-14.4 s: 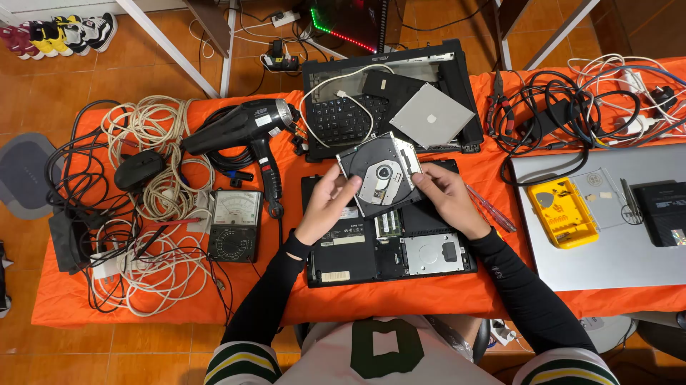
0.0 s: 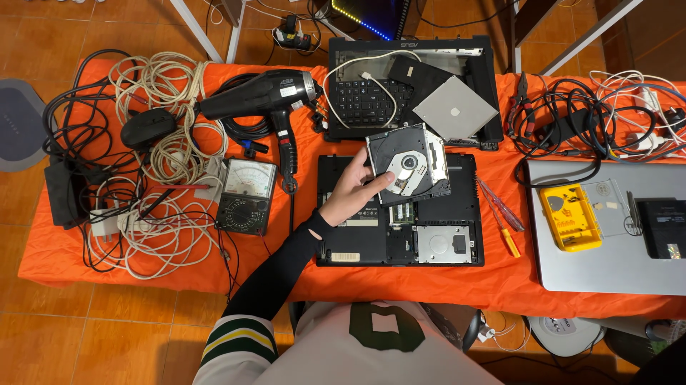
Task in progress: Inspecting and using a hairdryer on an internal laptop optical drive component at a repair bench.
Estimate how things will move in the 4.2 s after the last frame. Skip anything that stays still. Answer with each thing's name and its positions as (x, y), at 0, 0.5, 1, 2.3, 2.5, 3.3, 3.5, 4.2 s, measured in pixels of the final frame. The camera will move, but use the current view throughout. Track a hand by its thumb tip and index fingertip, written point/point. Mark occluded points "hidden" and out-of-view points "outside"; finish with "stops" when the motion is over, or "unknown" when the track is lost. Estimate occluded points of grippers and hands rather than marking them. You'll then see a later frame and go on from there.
laptop optical drive: (407, 164) (407, 164) (396, 141) (387, 141) stops
left hand: (392, 176)/(387, 142) (393, 176)/(387, 144) (383, 159)/(373, 126) (383, 162)/(369, 123) (383, 162)/(368, 123) (384, 164)/(370, 125) stops

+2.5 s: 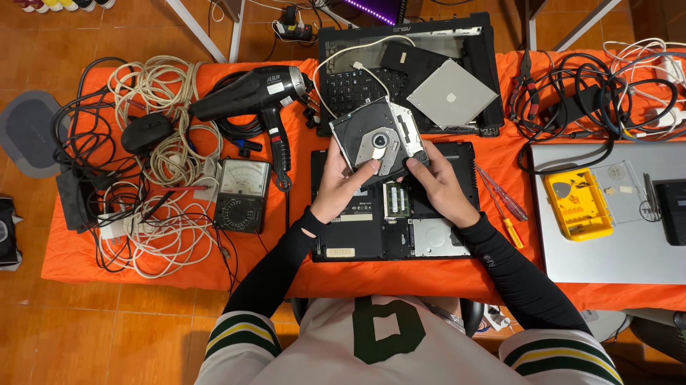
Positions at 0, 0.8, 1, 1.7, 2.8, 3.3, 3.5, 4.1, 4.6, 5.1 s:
laptop optical drive: (378, 141) (378, 141) (379, 143) (380, 143) (378, 144) (374, 147) (376, 145) (348, 128) (192, 112) (196, 111)
left hand: (374, 163)/(357, 123) (375, 165)/(360, 125) (376, 167)/(361, 125) (377, 167)/(363, 127) (376, 169)/(357, 128) (374, 162)/(361, 133) (372, 161)/(361, 134) (345, 149)/(329, 116) (200, 133)/(171, 125) (189, 139)/(175, 124)
right hand: (410, 161)/(401, 143) (409, 162)/(400, 146) (410, 163)/(400, 147) (411, 163)/(401, 147) (409, 163)/(401, 146) (404, 169)/(397, 151) (405, 168)/(397, 150) (417, 169)/(401, 148) (314, 145)/(318, 124) (272, 121)/(287, 117)

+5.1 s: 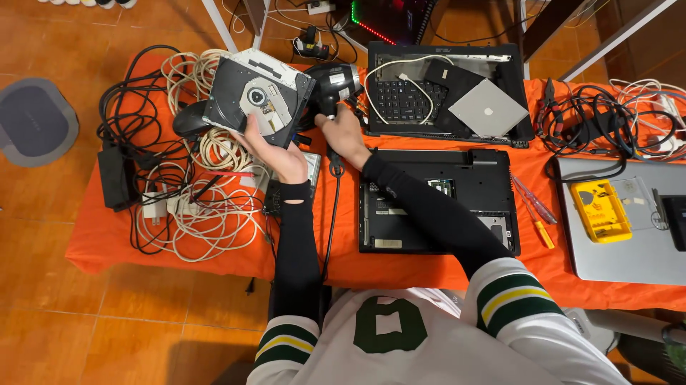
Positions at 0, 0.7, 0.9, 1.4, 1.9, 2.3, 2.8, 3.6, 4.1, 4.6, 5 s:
laptop optical drive: (257, 96) (307, 103) (318, 110) (333, 110) (348, 111) (352, 114) (360, 122) (369, 124) (370, 123) (367, 123) (355, 117)
black hairdryer: (325, 89) (464, 111) (484, 124) (487, 137) (495, 135) (496, 134) (513, 130) (512, 131) (512, 130) (509, 131) (499, 132)
left hand: (250, 122)/(230, 108) (297, 128)/(279, 110) (305, 131)/(284, 114) (319, 129)/(332, 105) (328, 130)/(346, 108) (323, 131)/(342, 107) (336, 139)/(357, 132) (354, 142)/(353, 126) (355, 142)/(350, 125) (355, 142)/(346, 124) (338, 140)/(354, 130)
right hand: (318, 119)/(331, 117) (447, 147)/(448, 146) (459, 164)/(459, 166) (456, 176)/(457, 178) (458, 175)/(458, 177) (458, 173)/(458, 174) (468, 168)/(469, 168) (467, 168)/(468, 168) (466, 170)/(466, 172) (464, 171)/(464, 171) (459, 172)/(460, 173)

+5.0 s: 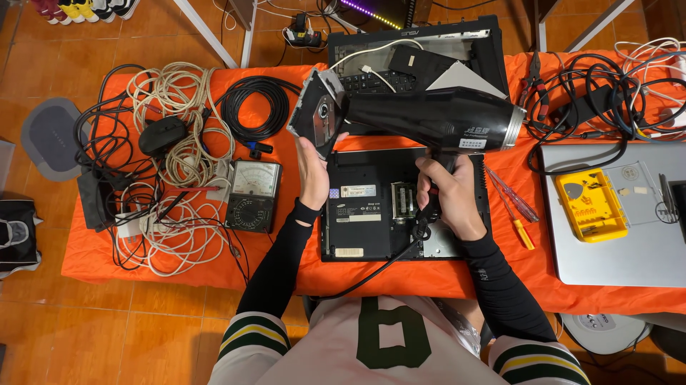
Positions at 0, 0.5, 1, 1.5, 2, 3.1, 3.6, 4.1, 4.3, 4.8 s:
laptop optical drive: (319, 112) (302, 111) (299, 110) (305, 112) (311, 114) (333, 115) (333, 115) (334, 116) (336, 116) (347, 117)
black hairdryer: (439, 120) (430, 123) (424, 125) (425, 125) (429, 124) (455, 113) (455, 113) (454, 113) (454, 114) (467, 113)
left hand: (301, 139)/(323, 125) (290, 145)/(318, 123) (295, 141)/(302, 123) (300, 145)/(297, 121) (304, 143)/(312, 120) (321, 141)/(319, 120) (320, 140)/(319, 118) (321, 142)/(314, 119) (322, 141)/(318, 118) (330, 137)/(328, 113)
right hand: (422, 161)/(424, 162) (416, 165)/(418, 162) (412, 168)/(414, 169) (412, 168)/(414, 173) (415, 166)/(418, 165) (435, 155)/(437, 155) (434, 155)/(437, 151) (433, 156)/(436, 153) (433, 156)/(435, 156) (439, 153)/(440, 158)

